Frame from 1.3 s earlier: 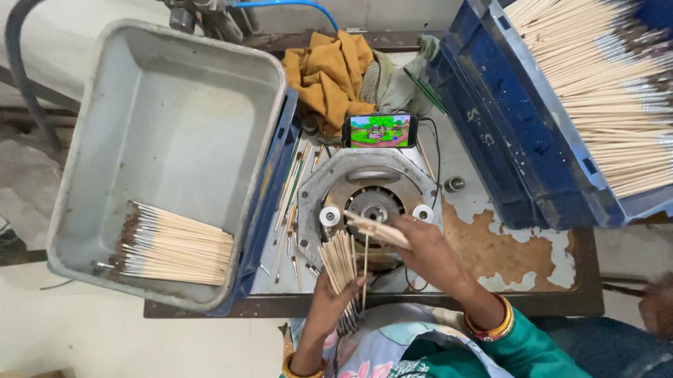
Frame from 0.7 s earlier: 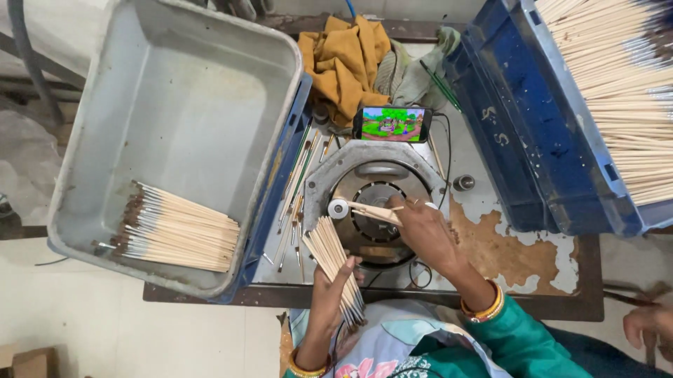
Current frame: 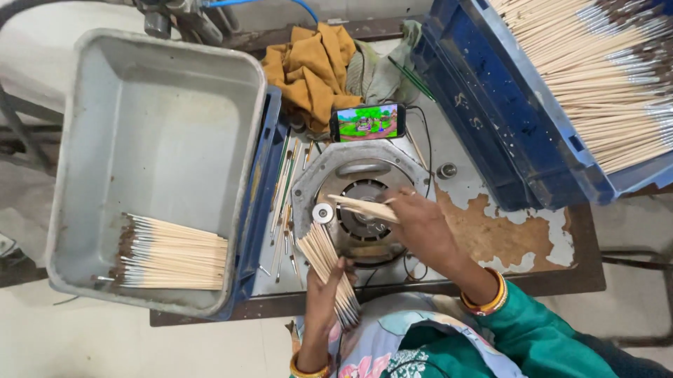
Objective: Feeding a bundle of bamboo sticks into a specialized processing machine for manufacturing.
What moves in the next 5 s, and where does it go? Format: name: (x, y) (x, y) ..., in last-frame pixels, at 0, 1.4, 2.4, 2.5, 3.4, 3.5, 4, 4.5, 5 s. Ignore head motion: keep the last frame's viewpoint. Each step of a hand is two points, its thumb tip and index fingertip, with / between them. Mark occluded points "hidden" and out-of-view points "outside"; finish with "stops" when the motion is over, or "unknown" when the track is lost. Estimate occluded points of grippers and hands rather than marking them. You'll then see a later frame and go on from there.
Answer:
small bunch of wooden-handled brushes: (370, 209) (350, 259) (380, 223) (368, 221) (362, 217) (363, 216) (375, 220) (378, 222) (395, 254)
left hand: (342, 263)/(344, 262) (348, 277)/(344, 267) (339, 267)/(339, 266) (344, 271)/(344, 268) (345, 272)/(341, 263) (342, 273)/(338, 264) (353, 270)/(348, 259) (361, 282)/(350, 266) (345, 279)/(330, 258)
right hand: (389, 217)/(382, 199) (362, 270)/(348, 252) (390, 234)/(382, 217) (392, 224)/(375, 209) (386, 215)/(374, 202) (382, 216)/(371, 203) (369, 245)/(370, 241) (367, 243)/(365, 233) (379, 268)/(376, 263)

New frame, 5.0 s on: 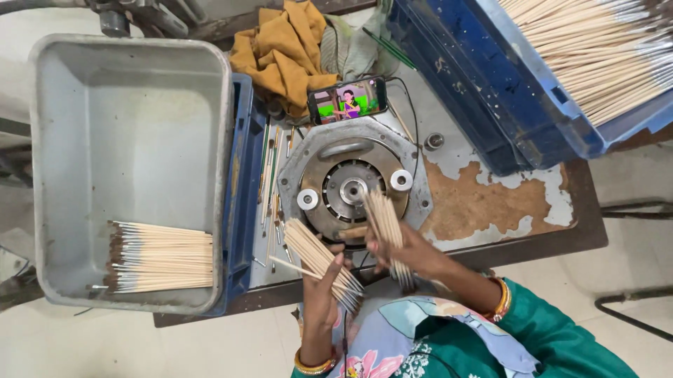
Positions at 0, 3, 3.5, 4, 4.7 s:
large bundle of wooden-handled brushes: (322, 262) (128, 228) (153, 252) (111, 258) (348, 276)
left hand: (340, 261)/(324, 241) (156, 245)/(154, 229) (174, 280)/(167, 252) (141, 271)/(107, 252) (352, 261)/(349, 239)

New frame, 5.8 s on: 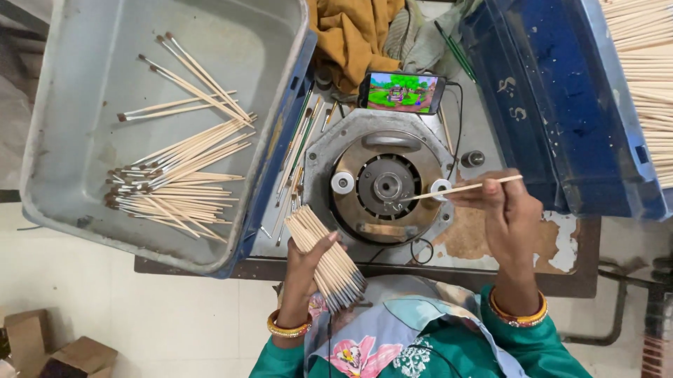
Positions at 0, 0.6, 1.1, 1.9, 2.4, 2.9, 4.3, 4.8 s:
large bundle of wooden-handled brushes: (324, 257) (330, 265) (336, 263) (341, 256) (341, 263) (346, 259) (352, 256) (335, 268)
small bunch of wooden-handled brushes: (461, 189) (417, 175) (396, 183) (420, 236) (400, 189) (403, 184) (378, 241) (388, 190)
left hand: (337, 241)/(332, 234) (342, 256)/(334, 240) (344, 246)/(338, 234) (357, 245)/(352, 231) (350, 250)/(344, 239) (360, 247)/(355, 236) (369, 253)/(367, 235) (345, 251)/(339, 240)
right hand: (475, 190)/(464, 191) (397, 192)/(390, 188) (418, 196)/(418, 183) (423, 249)/(421, 233) (408, 198)/(402, 188) (433, 194)/(427, 184) (403, 243)/(397, 230) (407, 198)/(395, 187)

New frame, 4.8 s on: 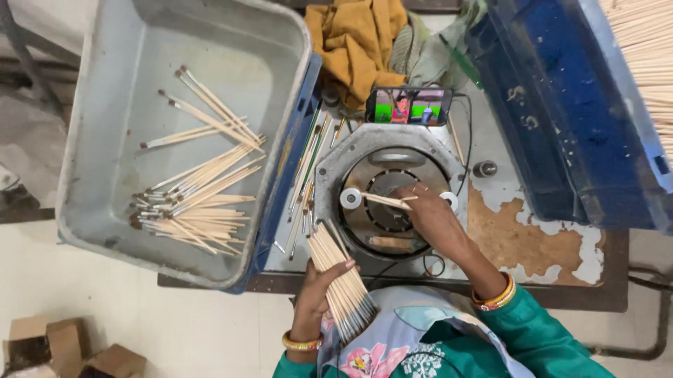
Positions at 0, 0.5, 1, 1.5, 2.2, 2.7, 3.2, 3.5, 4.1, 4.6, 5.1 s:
large bundle of wooden-handled brushes: (340, 279) (338, 266) (347, 274) (340, 276) (348, 274) (349, 272) (342, 280) (351, 275) (342, 281) (350, 277) (353, 276)
small bunch of wooden-handled brushes: (387, 201) (392, 200) (372, 245) (387, 198) (390, 195) (364, 259) (386, 202) (367, 253) (388, 205) (397, 204) (378, 242)
left hand: (349, 263)/(343, 251) (347, 247)/(344, 239) (365, 266)/(359, 249) (349, 264)/(346, 252) (361, 263)/(355, 247) (370, 270)/(365, 250) (345, 262)/(343, 252) (369, 270)/(364, 254) (351, 267)/(349, 258) (362, 261)/(359, 254) (372, 269)/(366, 252)
right hand: (407, 208)/(394, 198) (422, 219)/(413, 196) (395, 246)/(383, 230) (413, 208)/(408, 194) (421, 207)/(419, 191) (395, 255)/(386, 242) (420, 208)/(411, 192) (396, 255)/(387, 239) (420, 214)/(408, 193) (430, 218)/(421, 201) (404, 246)/(394, 228)

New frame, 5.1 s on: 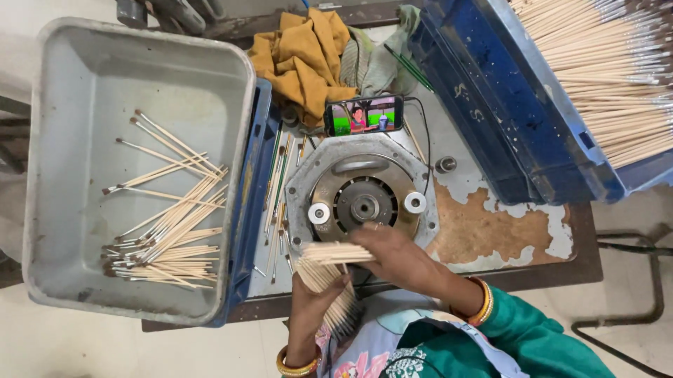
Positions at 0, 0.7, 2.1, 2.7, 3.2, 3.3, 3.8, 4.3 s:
small bunch of wooden-handled brushes: (342, 253) (351, 225) (353, 213) (384, 220) (362, 226) (345, 257) (351, 213) (364, 238)
left hand: (345, 280)/(338, 265) (330, 281)/(325, 272) (328, 276)/(328, 266) (341, 274)/(334, 266) (338, 275)/(333, 264) (347, 276)/(339, 261) (328, 276)/(324, 267) (337, 272)/(330, 258)
right hand: (367, 253)/(354, 236) (375, 229)/(358, 212) (385, 216)/(374, 200) (385, 243)/(376, 226) (380, 235)/(365, 210) (366, 257)/(356, 234) (383, 219)/(370, 202) (374, 255)/(373, 242)

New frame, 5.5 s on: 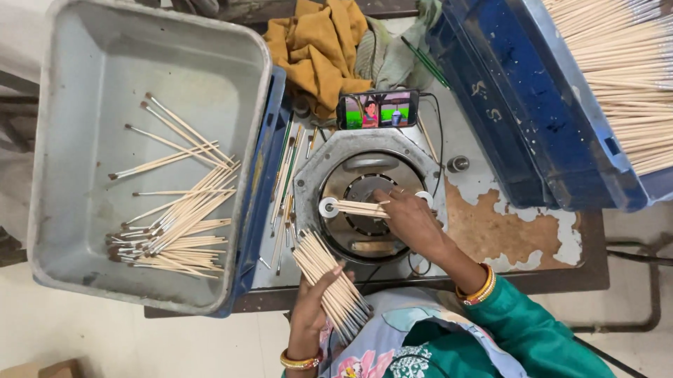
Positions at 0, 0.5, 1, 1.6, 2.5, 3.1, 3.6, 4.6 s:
large bundle of wooden-handled brushes: (331, 283) (330, 270) (331, 286) (331, 287) (333, 281) (337, 282) (336, 279) (342, 276)
small bunch of wooden-handled brushes: (363, 209) (387, 223) (368, 213) (364, 210) (368, 208) (369, 209) (350, 252) (372, 211)
left hand: (334, 270)/(333, 260) (352, 267)/(345, 252) (340, 270)/(336, 260) (333, 271)/(332, 263) (336, 265)/(334, 256) (344, 262)/(340, 254) (354, 270)/(350, 258) (353, 263)/(347, 248)
right hand: (392, 212)/(379, 194) (391, 244)/(385, 229) (388, 220)/(372, 204) (390, 217)/(380, 200) (394, 215)/(382, 198) (397, 212)/(386, 198) (374, 252)/(364, 233) (368, 236)/(373, 232)

